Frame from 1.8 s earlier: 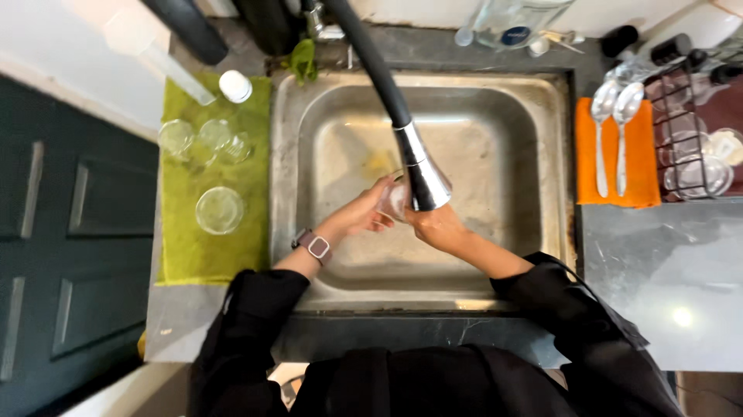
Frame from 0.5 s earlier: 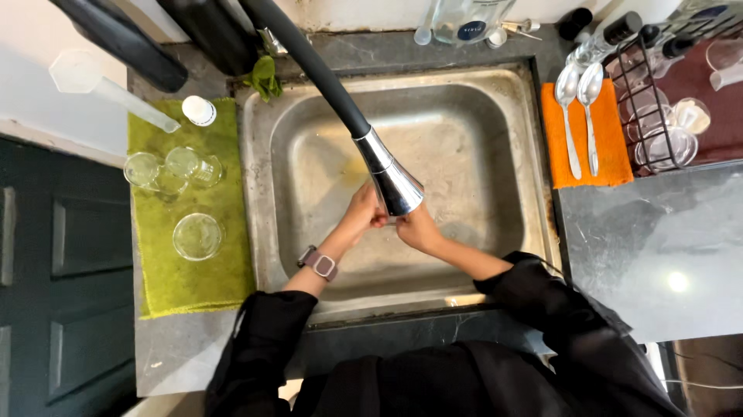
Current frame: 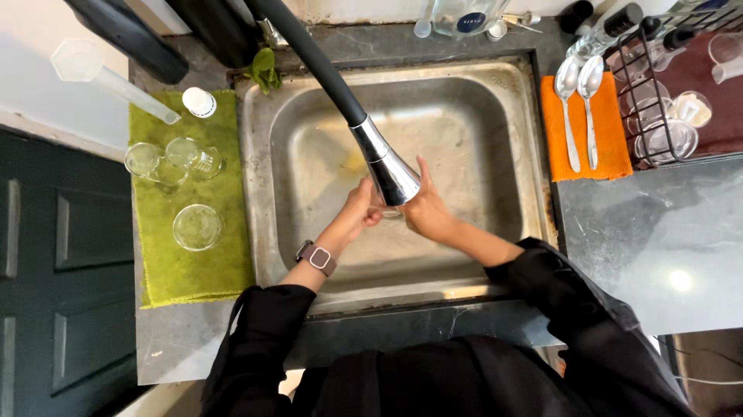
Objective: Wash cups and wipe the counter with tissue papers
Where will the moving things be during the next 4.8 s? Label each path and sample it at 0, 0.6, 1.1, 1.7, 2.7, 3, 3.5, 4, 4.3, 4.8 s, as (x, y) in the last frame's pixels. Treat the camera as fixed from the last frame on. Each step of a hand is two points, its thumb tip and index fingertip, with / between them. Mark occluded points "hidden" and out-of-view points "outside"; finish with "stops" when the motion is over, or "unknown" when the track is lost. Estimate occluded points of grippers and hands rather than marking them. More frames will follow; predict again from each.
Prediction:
left hand: (371, 175)/(380, 190) (371, 179)/(379, 181) (372, 183)/(389, 190) (367, 177)/(368, 178) (394, 193)/(409, 193) (427, 198)/(424, 190) (388, 182)/(385, 187) (380, 162)/(407, 183) (395, 177)/(397, 180) (385, 180)/(391, 188)
right hand: (404, 204)/(392, 203) (393, 202)/(397, 204) (373, 207)/(388, 181) (372, 203)/(396, 195) (412, 173)/(401, 183) (427, 176)/(418, 183) (381, 204)/(398, 176) (382, 205)/(411, 166) (405, 215)/(398, 206) (402, 208)/(393, 204)

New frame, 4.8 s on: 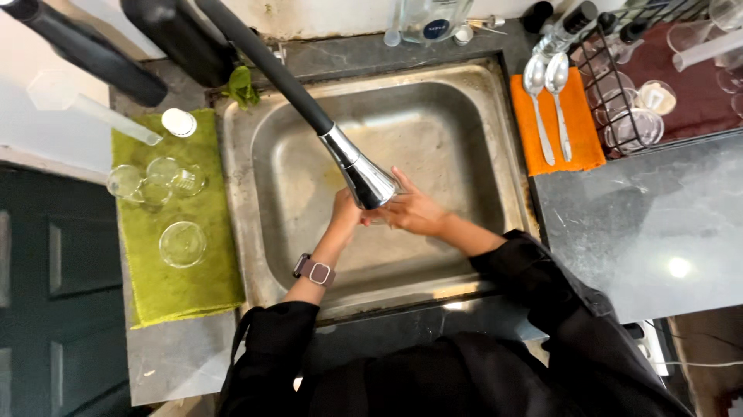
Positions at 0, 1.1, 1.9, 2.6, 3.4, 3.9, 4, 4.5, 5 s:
left hand: (365, 188)/(372, 196) (357, 178)/(369, 188) (346, 176)/(361, 185) (352, 180)/(362, 195) (360, 172)/(371, 191) (349, 176)/(362, 181) (348, 175)/(362, 186) (352, 178)/(364, 197) (359, 173)/(369, 193)
right hand: (381, 214)/(373, 211) (385, 213)/(360, 211) (379, 203)/(362, 175) (372, 205)/(359, 209) (372, 205)/(371, 211) (376, 211)/(366, 201) (375, 212)/(366, 210) (369, 207)/(378, 207) (372, 220)/(369, 217)

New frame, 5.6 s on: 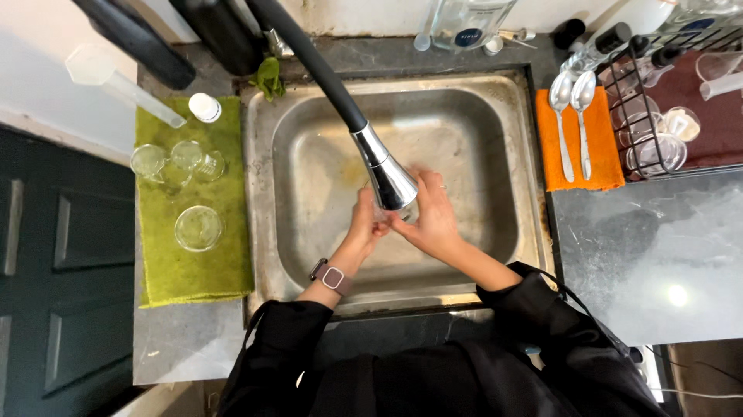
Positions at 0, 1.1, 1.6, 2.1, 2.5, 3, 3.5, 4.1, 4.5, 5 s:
clear glass beaker: (395, 208) (395, 208) (406, 203) (401, 206) (401, 205) (402, 204) (396, 209) (413, 208) (388, 206) (396, 207)
left hand: (370, 186)/(387, 204) (370, 181)/(377, 174) (407, 175)/(410, 184) (378, 185)/(380, 180) (373, 182)/(376, 180) (372, 184)/(376, 183) (393, 204)/(379, 183) (438, 214)/(408, 181) (361, 174)/(379, 174) (364, 185)/(359, 190)
right hand: (388, 214)/(404, 173) (404, 196)/(419, 169) (429, 180)/(418, 183) (392, 220)/(410, 194) (389, 220)/(405, 186) (390, 219)/(405, 188) (418, 162)/(392, 174) (426, 177)/(410, 198) (392, 197)/(407, 168) (388, 225)/(402, 188)

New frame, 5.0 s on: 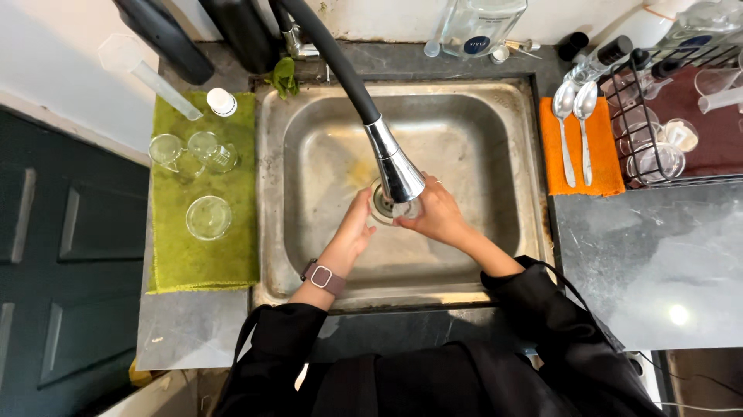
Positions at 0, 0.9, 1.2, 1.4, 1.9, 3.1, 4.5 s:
clear glass beaker: (403, 206) (354, 236) (343, 236) (332, 234) (340, 235) (198, 272) (526, 335)
small glass beaker: (168, 153) (168, 153) (168, 153) (168, 153) (168, 153) (168, 153) (608, 345)
small glass beaker: (209, 148) (209, 148) (209, 148) (209, 148) (209, 148) hidden (592, 384)
chrome faucet handle: (327, 70) (327, 70) (327, 54) (324, 48) (333, 27) (276, 28) hidden
left hand: (372, 183)/(366, 190) (363, 257)/(360, 222) (357, 250)/(346, 214) (348, 249)/(332, 217) (356, 252)/(341, 218) (244, 272)/(188, 249) (516, 356)/(521, 292)
right hand: (394, 223)/(409, 188) (379, 163)/(378, 140) (336, 90)/(323, 66) (332, 68)/(330, 61) (346, 24)/(351, 37) (169, 201)/(130, 144) (576, 354)/(613, 330)

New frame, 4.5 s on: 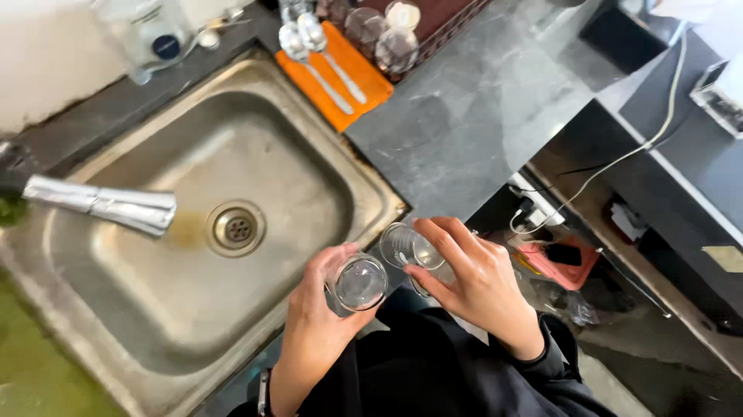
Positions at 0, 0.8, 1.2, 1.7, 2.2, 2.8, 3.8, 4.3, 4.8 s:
clear glass beaker: (356, 285) (461, 156) (455, 94) (443, 56) (445, 43) outside outside stops
small glass beaker: (410, 246) (534, 123) outside outside outside outside outside stops
small glass beaker: (427, 281) (543, 160) (505, 10) (449, 18) (446, 17) outside (456, 1) stops
left hand: (380, 299)/(342, 248) (479, 178)/(459, 135) (474, 112)/(449, 67) (465, 68)/(431, 37) (467, 53)/(433, 27) outside (418, 105)/(368, 43) (280, 286)/(202, 276) (108, 367)/outside
right hand: (406, 266)/(417, 225) (538, 136)/(550, 96) outside outside (419, 22)/outside outside (456, 29)/(445, 2) (332, 249)/(293, 212) (83, 348)/outside

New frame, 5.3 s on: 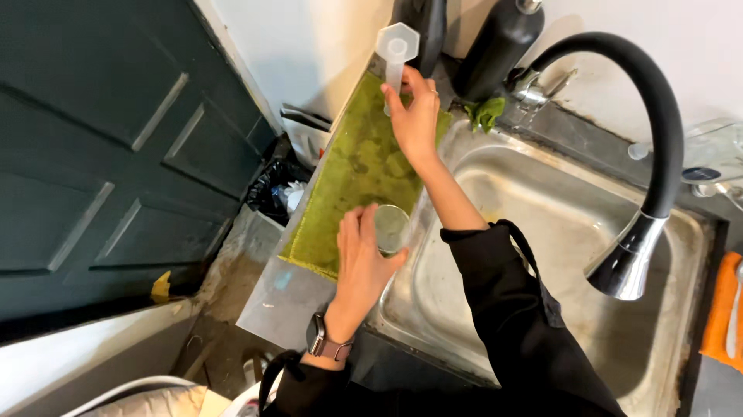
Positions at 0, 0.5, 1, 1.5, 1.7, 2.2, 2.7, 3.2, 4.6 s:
wide glass beaker: (387, 229) (468, 322) outside outside outside outside outside outside outside
plastic graduated cylinder with hexagonal base: (395, 74) (548, 327) outside outside outside outside outside outside outside
left hand: (407, 258)/(376, 205) (478, 356)/(466, 290) outside/(726, 406) outside outside outside outside outside outside
right hand: (387, 87)/(401, 65) (527, 327)/(533, 302) outside outside outside outside outside outside outside

